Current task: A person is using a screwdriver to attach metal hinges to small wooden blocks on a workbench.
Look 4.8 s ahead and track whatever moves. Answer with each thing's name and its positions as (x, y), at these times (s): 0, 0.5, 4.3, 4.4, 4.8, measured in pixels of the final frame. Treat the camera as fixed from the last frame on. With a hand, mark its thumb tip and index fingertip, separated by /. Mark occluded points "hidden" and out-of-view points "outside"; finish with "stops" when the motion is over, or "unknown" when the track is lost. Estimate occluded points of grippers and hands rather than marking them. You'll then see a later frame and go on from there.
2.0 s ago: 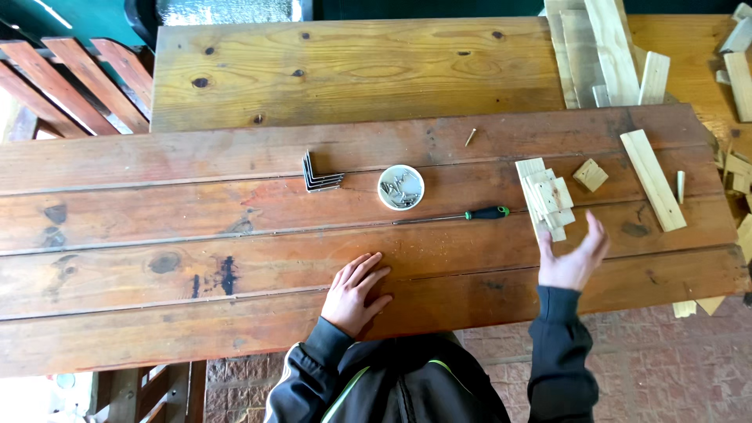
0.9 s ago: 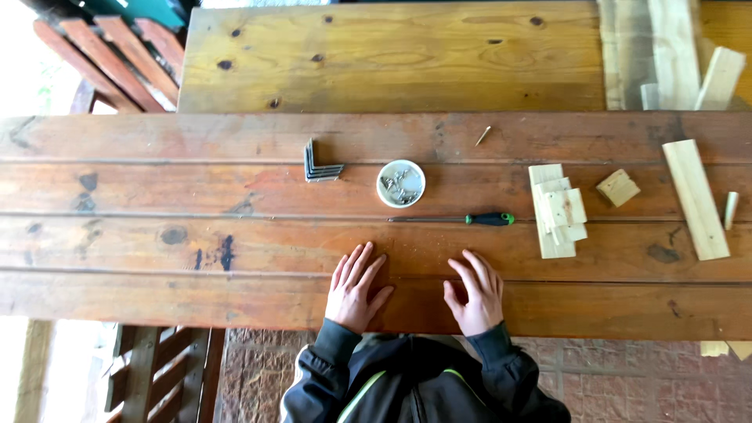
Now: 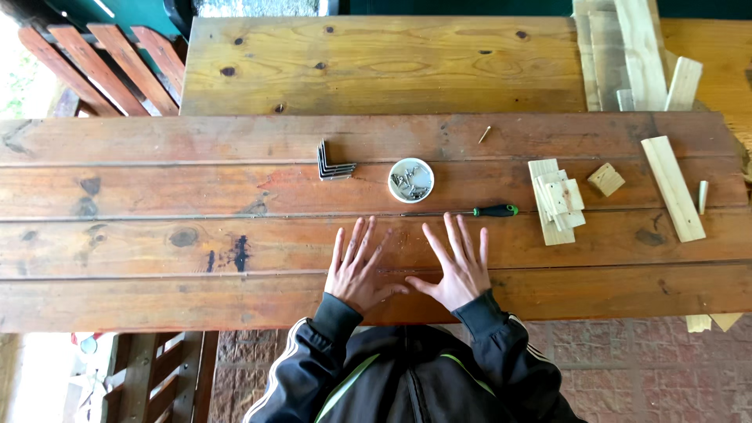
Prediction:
left hand: (412, 296)/(393, 230) (311, 254)/(355, 210) unknown
right hand: (408, 280)/(428, 225) (495, 247)/(459, 213) (508, 359)/(510, 353) (507, 359)/(508, 354) (490, 325)/(492, 324)

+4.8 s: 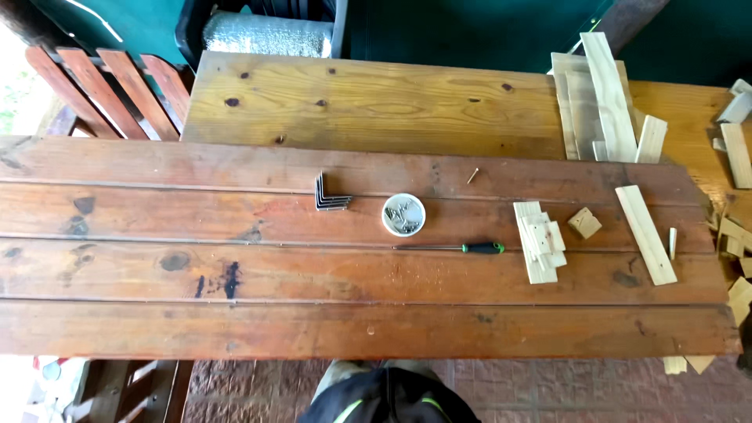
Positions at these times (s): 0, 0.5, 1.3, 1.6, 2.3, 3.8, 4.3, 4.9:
small square wooden block with holes: (548, 237) (548, 237) (548, 237) (548, 237) (548, 237) (548, 237) (551, 233) (444, 261)
right hand: (477, 356)/(479, 356) (464, 337)/(466, 341) (439, 351)/(431, 337) (404, 330)/(426, 262) (488, 291)/(442, 238) unknown

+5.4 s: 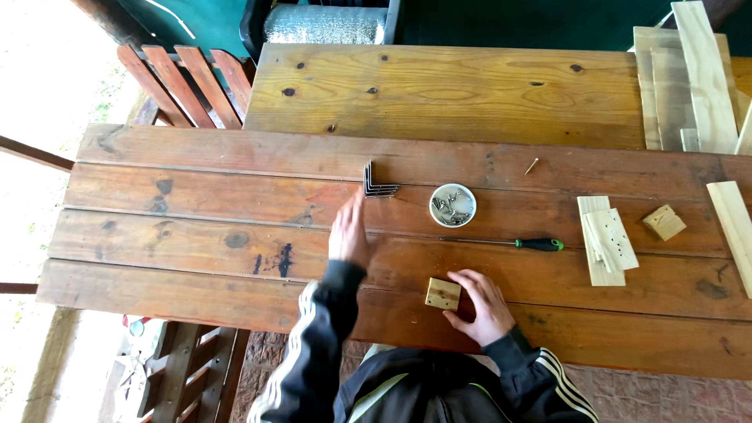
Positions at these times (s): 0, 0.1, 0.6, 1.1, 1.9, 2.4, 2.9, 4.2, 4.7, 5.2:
metal L-shaped bracket: (367, 194) (367, 194) (368, 194) (426, 268) (432, 301) stops
left hand: (383, 239)/(369, 196) (386, 218)/(355, 166) (398, 204)/(354, 160) (431, 271)/(420, 242) (422, 306)/(423, 292) (424, 311)/(422, 296) (422, 309)/(424, 296) (423, 306)/(424, 297) (423, 305)/(423, 296) (429, 304)/(428, 296)
right hand: (445, 314)/(448, 275) (448, 313)/(453, 273) (459, 306)/(467, 271) (440, 274)/(433, 264) (445, 307)/(444, 298) stops

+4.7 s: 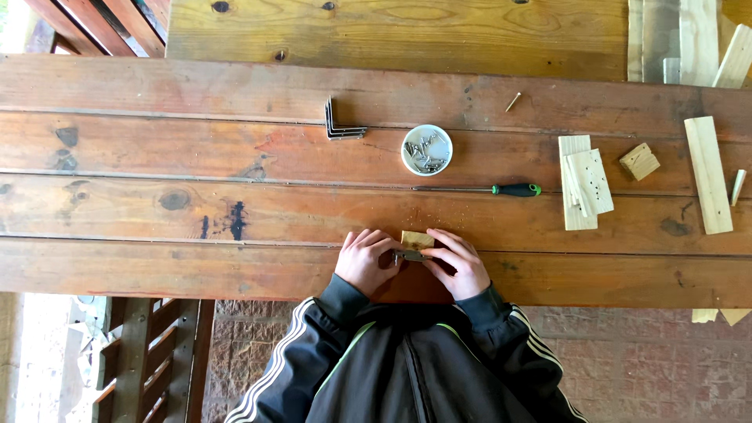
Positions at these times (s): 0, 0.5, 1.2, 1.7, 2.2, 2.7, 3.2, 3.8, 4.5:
right hand: (422, 260)/(421, 253) (423, 261)/(422, 253) (441, 162)/(442, 158) (428, 160)/(430, 156) (432, 259)/(428, 251) (422, 258)/(417, 252) (420, 258)/(425, 251) (419, 263)/(429, 254) (419, 258)/(419, 255)

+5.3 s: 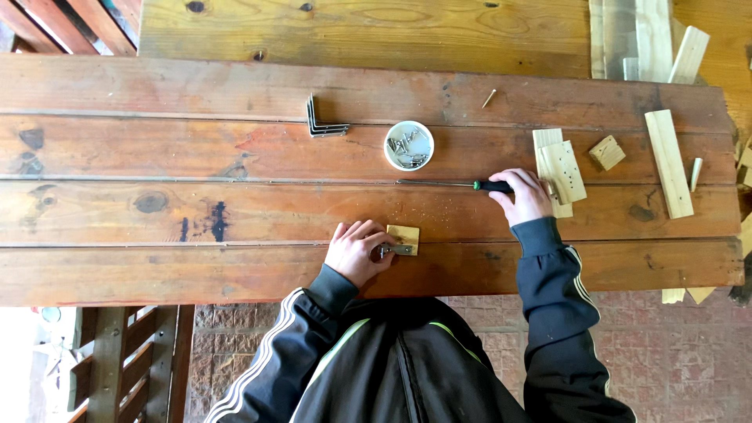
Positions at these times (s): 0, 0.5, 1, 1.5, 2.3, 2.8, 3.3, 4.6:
green and black screwdriver: (477, 184) (518, 245) (475, 261) (451, 268) (448, 255) (453, 257) (458, 265) (460, 257)
right hand: (492, 193)/(493, 176) (540, 239)/(555, 229) (490, 262)/(496, 256) (462, 272)/(473, 262) (442, 261)/(476, 241) (470, 268)/(481, 250) (474, 277)/(489, 261) (481, 265)/(505, 245)

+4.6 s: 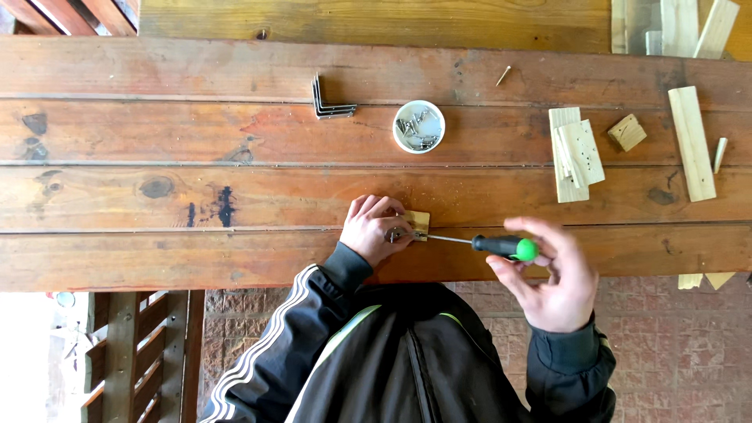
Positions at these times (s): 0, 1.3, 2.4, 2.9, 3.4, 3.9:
green and black screwdriver: (479, 243) (494, 245) (547, 203) (514, 209) (495, 155) (495, 155)
left hand: (409, 239)/(405, 231) (412, 233)/(408, 230) (398, 231)/(402, 219) (393, 243)/(390, 224) stops
right hand: (499, 252)/(525, 231) (523, 264)/(548, 240) (569, 230)/(583, 220) (511, 232)/(524, 208) (410, 134)/(410, 124) (418, 141)/(420, 139)

